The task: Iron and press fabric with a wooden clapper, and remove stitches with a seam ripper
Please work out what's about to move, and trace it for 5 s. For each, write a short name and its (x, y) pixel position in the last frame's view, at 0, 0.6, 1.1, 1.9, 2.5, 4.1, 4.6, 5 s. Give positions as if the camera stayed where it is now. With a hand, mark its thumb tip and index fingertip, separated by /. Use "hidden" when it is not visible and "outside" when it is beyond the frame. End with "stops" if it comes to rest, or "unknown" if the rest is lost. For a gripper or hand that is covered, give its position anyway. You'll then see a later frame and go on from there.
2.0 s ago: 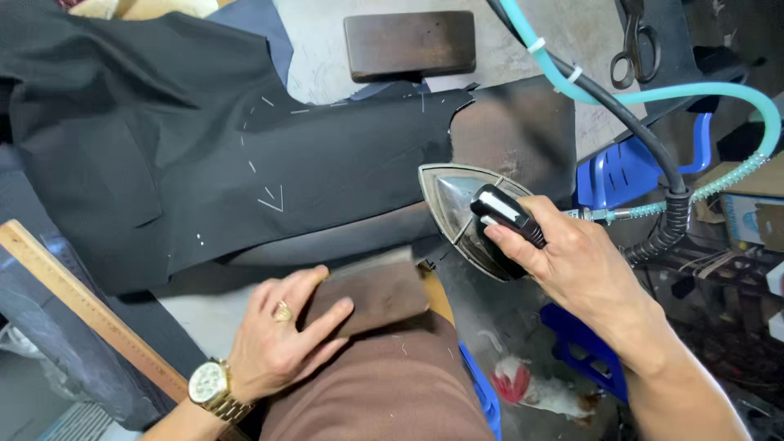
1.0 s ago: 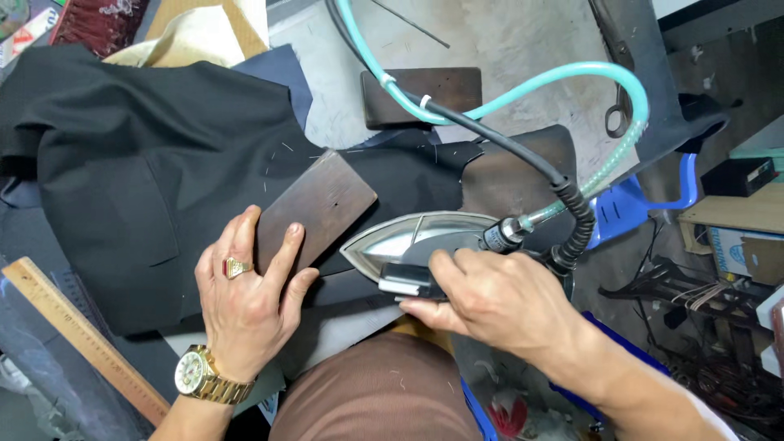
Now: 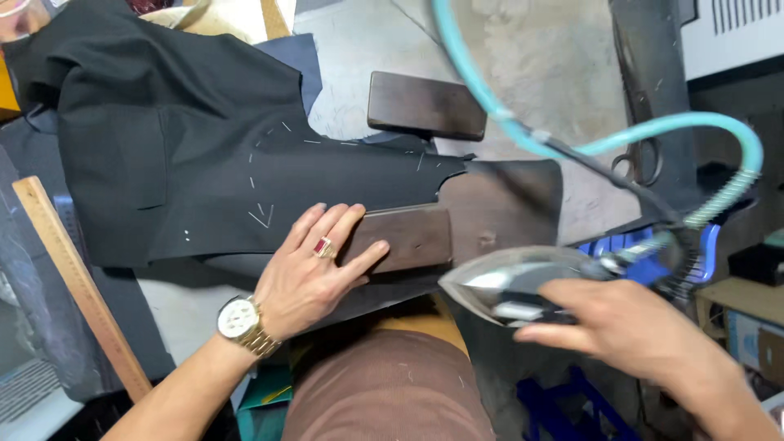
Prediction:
steam iron: (524, 288) (594, 146) (574, 76) (588, 80) stops
dark wooden clapper: (392, 240) (393, 268) (404, 252) (421, 226) (400, 308) hidden hidden hidden
black lined jacket panel: (227, 159) (227, 159) (227, 159) (227, 159) (227, 159) (270, 317) (281, 272) (279, 282)
padded sleeve pressing board: (459, 214) (459, 214) (459, 214) (449, 215) (446, 223) (401, 188) (401, 188) (419, 192)
left hand: (364, 265)/(384, 244) (384, 277)/(385, 253) (387, 273)/(389, 246) (403, 264)/(396, 225) (373, 314)/(389, 297) outside (263, 207)/(257, 187) (254, 210)/(250, 193)
right hand: (529, 343)/(545, 303) (603, 126)/(610, 106) (577, 125)/(584, 90) (545, 173)/(558, 162) (541, 175)/(552, 165) (543, 217)/(557, 205) (351, 276)/(355, 248) (530, 219)/(539, 203)

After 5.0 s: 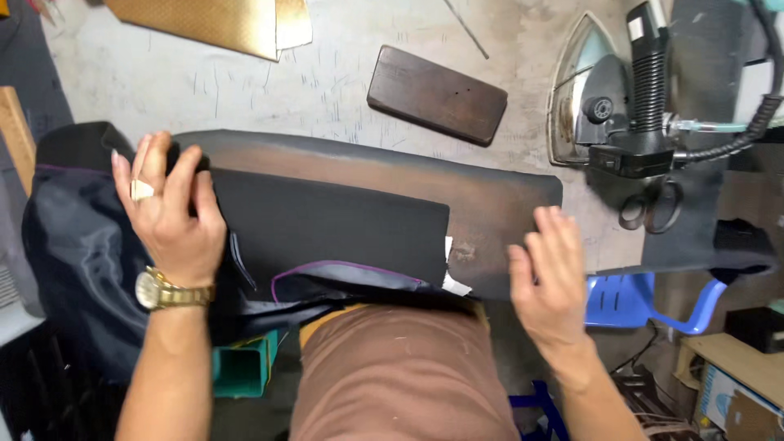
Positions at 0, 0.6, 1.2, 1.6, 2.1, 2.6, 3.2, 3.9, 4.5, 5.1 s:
black lined jacket panel: (245, 245) (234, 240) (239, 249) (239, 238) (157, 239) (206, 225) (266, 208) (248, 203) stops
left hand: (211, 172)/(206, 153) (272, 200)/(269, 180) (271, 200)/(270, 179) (184, 187)/(182, 153) (17, 225)/(8, 220) unknown
right hand: (505, 246)/(518, 232) (507, 237)/(514, 224) (486, 253)/(485, 244) (503, 227)/(504, 218) (358, 296)/(387, 228) (386, 224)/(393, 206) (345, 261)/(349, 252) (414, 177)/(432, 159) (387, 166)/(404, 147) (397, 164)/(416, 149)

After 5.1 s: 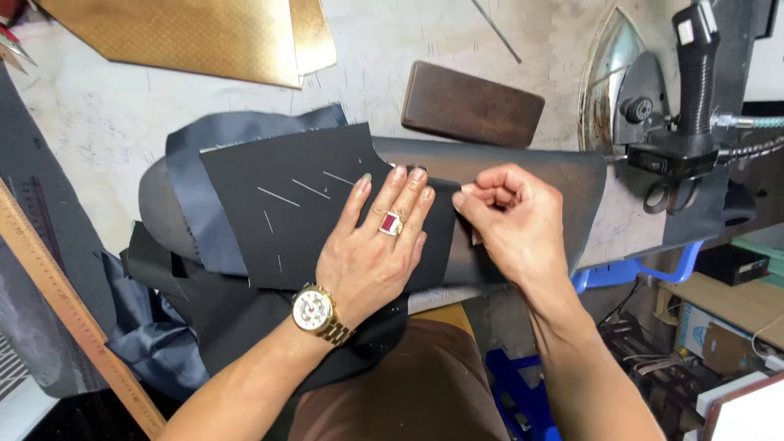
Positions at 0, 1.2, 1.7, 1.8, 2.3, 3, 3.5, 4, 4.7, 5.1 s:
left hand: (422, 229)/(432, 187) (435, 171)/(427, 173) (439, 174)/(428, 175) (432, 172)/(427, 177) (428, 174)/(422, 179) (432, 170)/(425, 175) (438, 171)/(425, 176) (426, 170)/(423, 173) (419, 173)/(420, 179) (440, 172)/(419, 178)
right hand: (460, 198)/(476, 179) (449, 189)/(457, 177) (449, 195)/(470, 182) (444, 196)/(466, 178) (444, 194)/(462, 177) (451, 189)/(474, 193) (446, 201)/(472, 177) (447, 189)/(469, 192) (455, 196)/(460, 194) (450, 187)/(462, 201)

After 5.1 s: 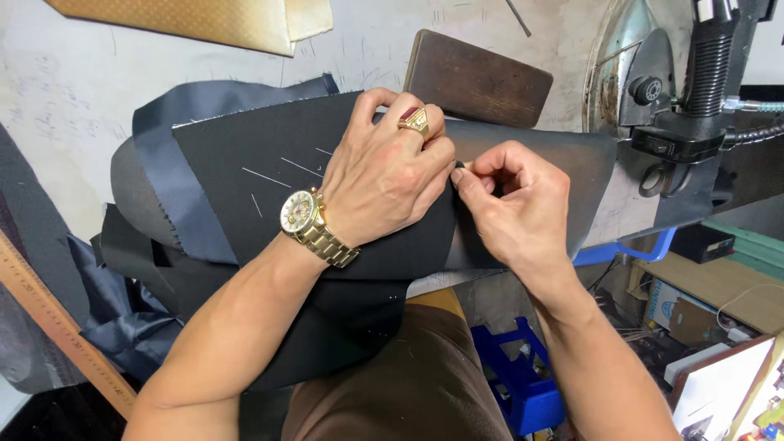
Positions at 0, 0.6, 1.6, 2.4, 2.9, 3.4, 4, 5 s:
steam iron: (658, 83) (658, 83) (658, 83) (658, 83) (658, 83) (622, 201) (547, 245) (575, 228)
dark wooden clapper: (479, 80) (479, 80) (479, 80) (479, 80) (479, 80) (479, 80) (479, 80) outside
black lined jacket panel: (284, 235) (285, 237) (290, 236) (307, 230) (311, 238) (307, 244) (309, 259) (309, 259)
left hand: (452, 153)/(429, 160) (450, 158)/(429, 164) (441, 168)/(444, 175) (475, 196)/(489, 176) (473, 200)/(489, 178) (445, 212)/(469, 184) (368, 60)/(392, 45) (452, 40)/outside
right hand: (458, 169)/(472, 185) (457, 175)/(471, 170) (475, 185)/(497, 197) (515, 162)/(554, 187) (670, 84)/(708, 38) (665, 196)/(674, 168) (545, 255)/(585, 243) (541, 253)/(589, 234)

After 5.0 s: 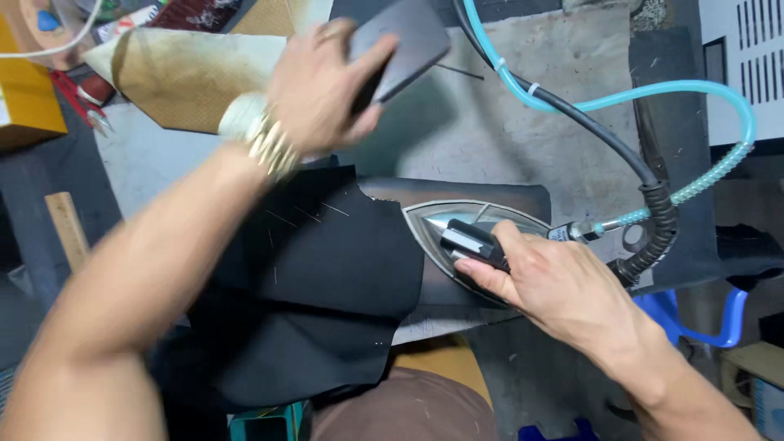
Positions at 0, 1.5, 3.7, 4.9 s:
steam iron: (480, 245) (627, 98) stops
dark wooden clapper: (392, 51) (428, 250) (588, 237) (588, 237)
black lined jacket panel: (300, 282) (300, 282) (215, 359) (291, 271)
left hand: (382, 119)/(396, 50) (438, 290)/(404, 246) outside (316, 228)/(309, 201)
right hand: (468, 273)/(512, 258) (431, 280)/(413, 243) (459, 280)/(479, 236) (471, 262)/(481, 252)

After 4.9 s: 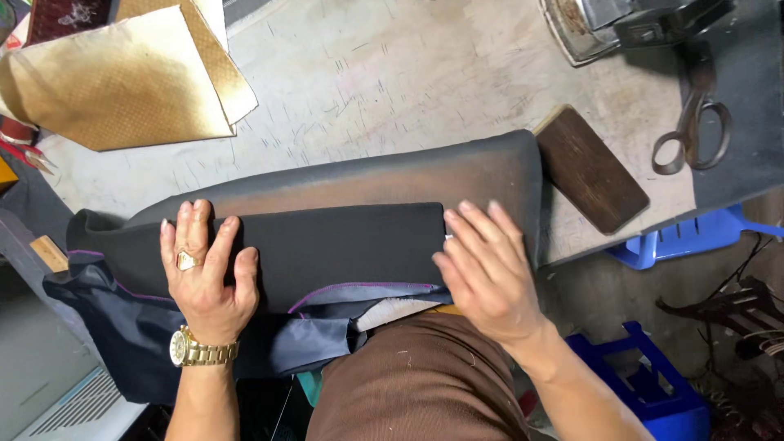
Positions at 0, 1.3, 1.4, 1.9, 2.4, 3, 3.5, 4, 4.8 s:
black lined jacket panel: (257, 282) (238, 301) (239, 306) (232, 301) (325, 282) (298, 253) (303, 250) (322, 253) (317, 254)
padded sleeve pressing board: (368, 196) (349, 204) (349, 207) (378, 205) (440, 175) stops
thin metal seam ripper: outside outside outside outside outside outside outside (398, 89) (360, 16)
left hand: (253, 246)/(237, 218) (434, 300)/(430, 282) (434, 304)/(432, 288) (409, 230)/(398, 213) (388, 223)/(379, 218) outside (393, 33)/(398, 36) (440, 175)/(430, 165) (385, 26)/(379, 36)
right hand: (433, 252)/(440, 242) (495, 140)/(497, 133) (497, 140)/(498, 134) (521, 165)/(513, 158) (433, 212)/(439, 168) (431, 206)/(452, 174) (431, 210)/(444, 196) (431, 216)/(437, 211) (427, 216)/(450, 194)

